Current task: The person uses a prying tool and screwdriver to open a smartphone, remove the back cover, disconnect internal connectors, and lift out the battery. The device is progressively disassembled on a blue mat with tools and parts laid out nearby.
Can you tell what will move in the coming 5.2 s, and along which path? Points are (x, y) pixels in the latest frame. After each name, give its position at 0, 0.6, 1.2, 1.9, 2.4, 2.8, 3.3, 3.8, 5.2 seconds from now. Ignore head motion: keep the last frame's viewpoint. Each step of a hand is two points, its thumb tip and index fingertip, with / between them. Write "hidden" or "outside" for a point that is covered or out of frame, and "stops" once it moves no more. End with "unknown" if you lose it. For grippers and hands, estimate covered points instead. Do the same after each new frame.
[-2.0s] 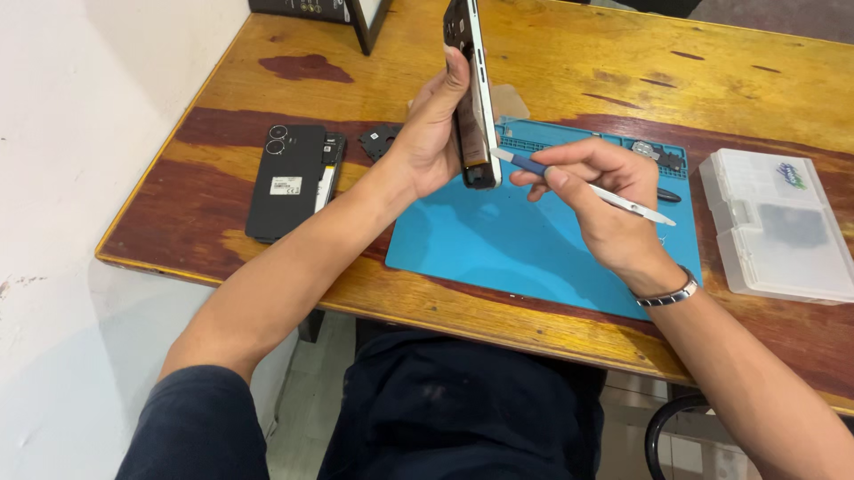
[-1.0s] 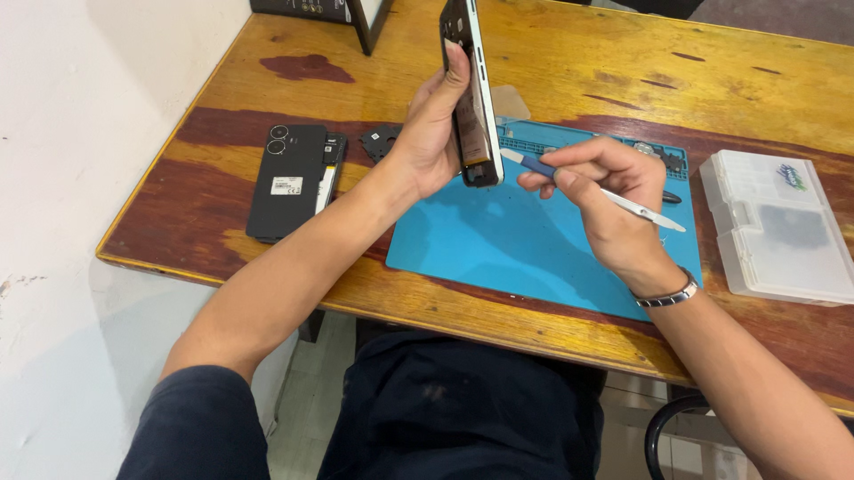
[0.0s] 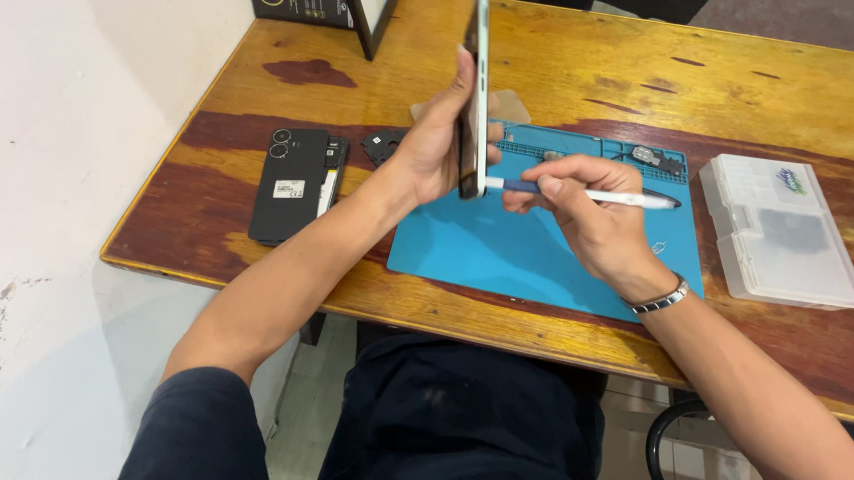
opened smartphone with pale frame and exposed battery: (475, 99) (527, 176) (520, 168) (522, 176) (515, 180) (514, 182) (504, 165) (495, 154) (502, 146)
blue and silver prying tool: (580, 193) (643, 117) (661, 164) (651, 161) (633, 163) (635, 166) (605, 184) (595, 199) (596, 231)
left hand: (457, 50)/(488, 96) (523, 138)/(550, 158) (508, 124)/(539, 152) (531, 139)/(545, 157) (533, 139)/(546, 155) (529, 141)/(544, 155) (506, 121)/(526, 142) (495, 109)/(510, 138) (496, 96)/(515, 141)
right hand: (546, 178)/(528, 173) (613, 118)/(601, 119) (619, 126)/(638, 140) (604, 124)/(592, 105) (586, 135)/(576, 113) (586, 137)/(576, 117) (554, 161)/(538, 146) (539, 176)/(528, 159) (513, 240)/(513, 231)

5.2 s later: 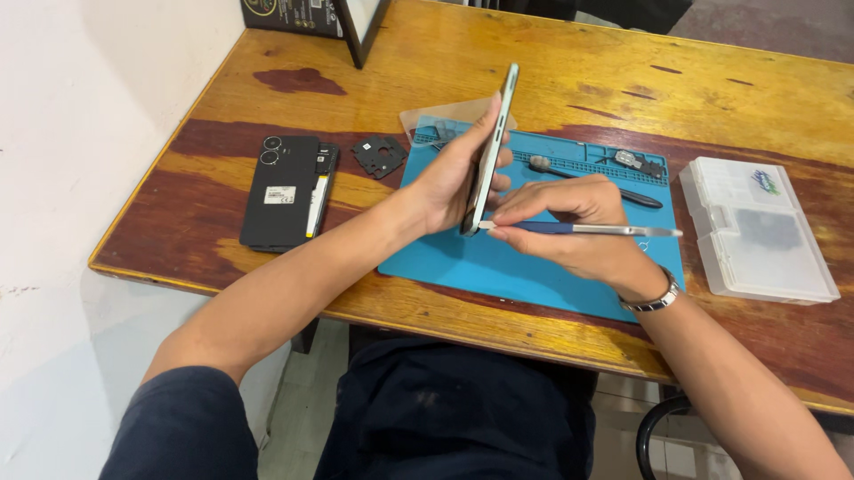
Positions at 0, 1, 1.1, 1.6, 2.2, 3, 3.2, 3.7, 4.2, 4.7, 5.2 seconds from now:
opened smartphone with pale frame and exposed battery: (492, 149) (506, 183) (507, 183) (507, 177) (505, 179) (500, 183) (506, 184) (510, 182) (507, 181) (510, 185) (499, 175)
blue and silver prying tool: (580, 229) (626, 171) (635, 164) (616, 183) (616, 183) (588, 221) (596, 220) (608, 209) (614, 199) (606, 226) (608, 224)
left hand: (487, 101)/(505, 145) (522, 129)/(537, 181) (519, 125)/(538, 182) (517, 119)/(526, 183) (517, 120)/(535, 183) (510, 125)/(541, 168) (514, 131)/(541, 180) (530, 124)/(536, 190) (528, 128)/(527, 191) (535, 134)/(549, 170) (534, 135)/(521, 169)
right hand: (503, 238)/(503, 229) (554, 149)/(561, 151) (562, 144)/(568, 147) (543, 165)/(553, 165) (541, 163)/(548, 167) (522, 182)/(523, 187) (527, 185)/(531, 185) (532, 183)/(552, 183) (538, 169)/(562, 173) (533, 180)/(560, 181) (527, 193)/(554, 186)

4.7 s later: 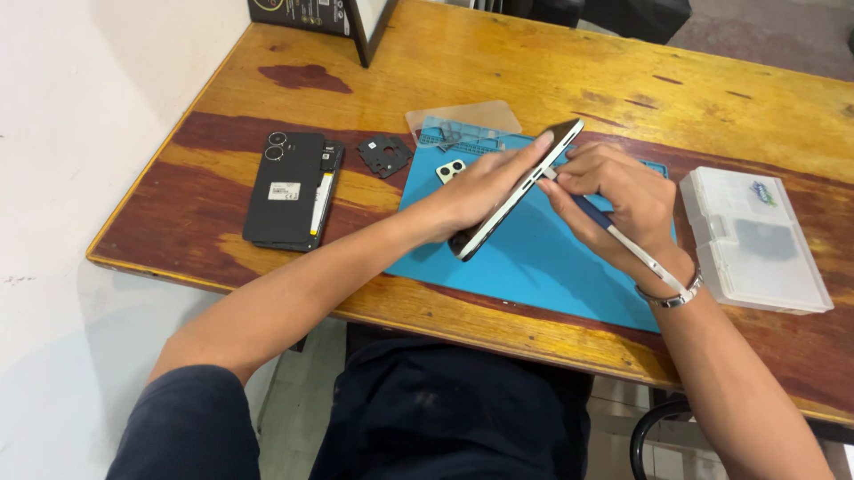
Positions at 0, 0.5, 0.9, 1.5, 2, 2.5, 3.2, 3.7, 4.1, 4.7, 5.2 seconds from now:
opened smartphone with pale frame and exposed battery: (518, 188) (506, 177) (515, 185) (510, 189) (513, 251) (511, 169) (514, 177) (513, 176) (513, 178) (511, 179) (516, 186)
blue and silver prying tool: (614, 231) (616, 229) (623, 227) (638, 221) (675, 201) (651, 190) (633, 184) (637, 182) (634, 182) (632, 183) (651, 170)
left hand: (545, 137)/(556, 173) (544, 138)/(528, 172) (548, 133)/(534, 191) (541, 142)/(516, 198) (558, 208)/(538, 257) (518, 109)/(524, 165) (527, 117)/(544, 162) (522, 118)/(534, 165) (525, 120)/(542, 164) (529, 127)/(549, 140) (540, 132)/(556, 144)
right hand: (542, 183)/(569, 185) (535, 196)/(563, 189) (544, 177)/(569, 181) (553, 168)/(581, 179) (611, 128)/(635, 154) (584, 145)/(597, 146) (580, 149)/(578, 134) (582, 146)/(582, 139) (579, 146)/(578, 133) (584, 139)/(580, 126) (595, 136)/(588, 119)

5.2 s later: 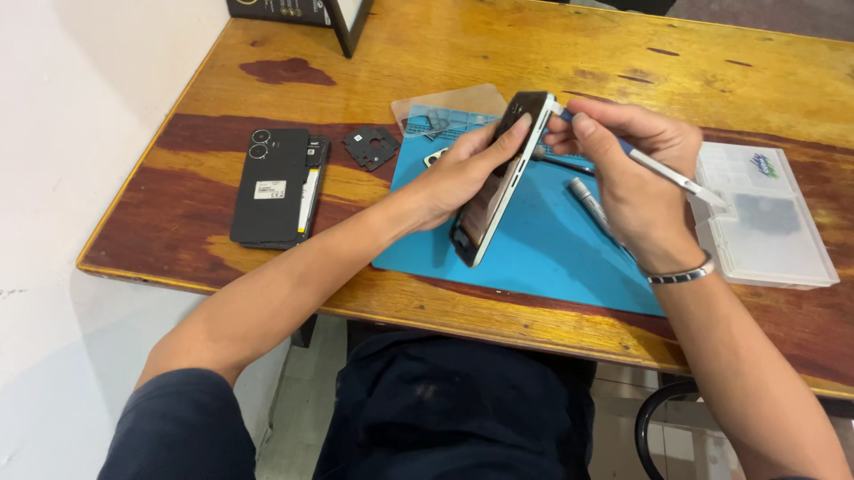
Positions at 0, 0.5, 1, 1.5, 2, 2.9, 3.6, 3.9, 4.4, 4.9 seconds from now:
opened smartphone with pale frame and exposed battery: (503, 177) (488, 172) (519, 164) (523, 163) (528, 168) (530, 175) (530, 173) (518, 168) (503, 187) (471, 202)
blue and silver prying tool: (638, 155) (622, 137) (659, 116) (662, 114) (666, 116) (665, 119) (671, 116) (665, 124) (681, 109) (610, 195)
left hand: (523, 121)/(543, 132) (524, 143)/(517, 144) (546, 170)/(530, 121) (547, 169)/(534, 122) (553, 176)/(536, 125) (555, 184)/(536, 136) (553, 181)/(540, 131) (540, 163)/(535, 113) (530, 167)/(556, 138) (513, 173)/(503, 174)
right hand: (579, 123)/(572, 106) (581, 129)/(571, 114) (644, 94)/(626, 109) (663, 85)/(638, 111) (669, 87)/(639, 117) (645, 97)/(615, 123) (646, 92)/(626, 131) (630, 101)/(629, 131) (722, 41)/(681, 127) (596, 215)/(643, 219)

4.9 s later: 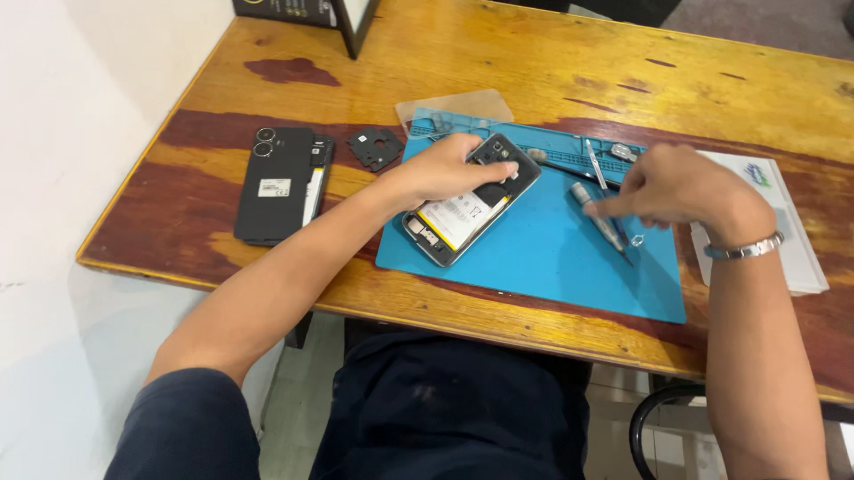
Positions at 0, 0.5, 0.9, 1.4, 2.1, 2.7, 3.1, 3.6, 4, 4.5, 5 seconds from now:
silver precision screwdriver: (600, 220) (577, 170) (536, 164) (534, 164) (536, 168) (541, 180) (542, 178) (553, 179) stops
left hand: (513, 172)/(503, 174) (513, 201)/(492, 179) (513, 200)/(489, 176) (511, 199)/(486, 183) (508, 200)/(484, 184) (508, 200)/(482, 181) (508, 201)/(485, 181) (508, 200)/(484, 180) (511, 199)/(487, 178) stops
right hand: (593, 215)/(638, 220) (575, 194)/(580, 179) (533, 189)/(552, 127) (533, 184)/(552, 132) (518, 167)/(557, 152) (518, 181)/(533, 159) (529, 199)/(536, 125) (533, 188)/(532, 123) (539, 219)/(545, 105) (538, 206)/(535, 134) (542, 203)/(525, 151)

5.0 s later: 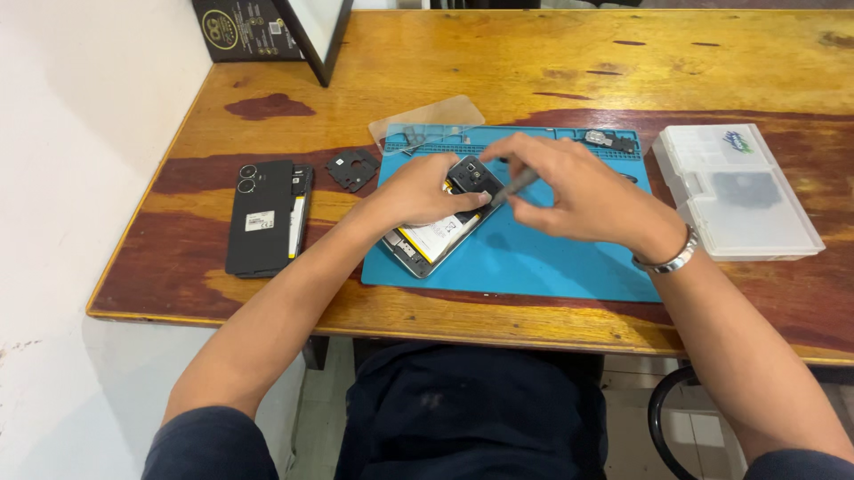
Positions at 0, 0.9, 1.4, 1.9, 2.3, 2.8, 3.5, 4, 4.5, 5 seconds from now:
silver precision screwdriver: (515, 184) (528, 174) (523, 178) (517, 180) (516, 183) (536, 166) (523, 175) (519, 178) (518, 179) (534, 161)
right hand: (506, 206)/(481, 159) (510, 179)/(510, 152) (498, 184)/(501, 155) (504, 198)/(490, 151) (507, 208)/(489, 159) (525, 178)/(520, 135) (512, 187)/(506, 149) (505, 195)/(500, 159) (501, 197)/(491, 160) (514, 164)/(515, 134)

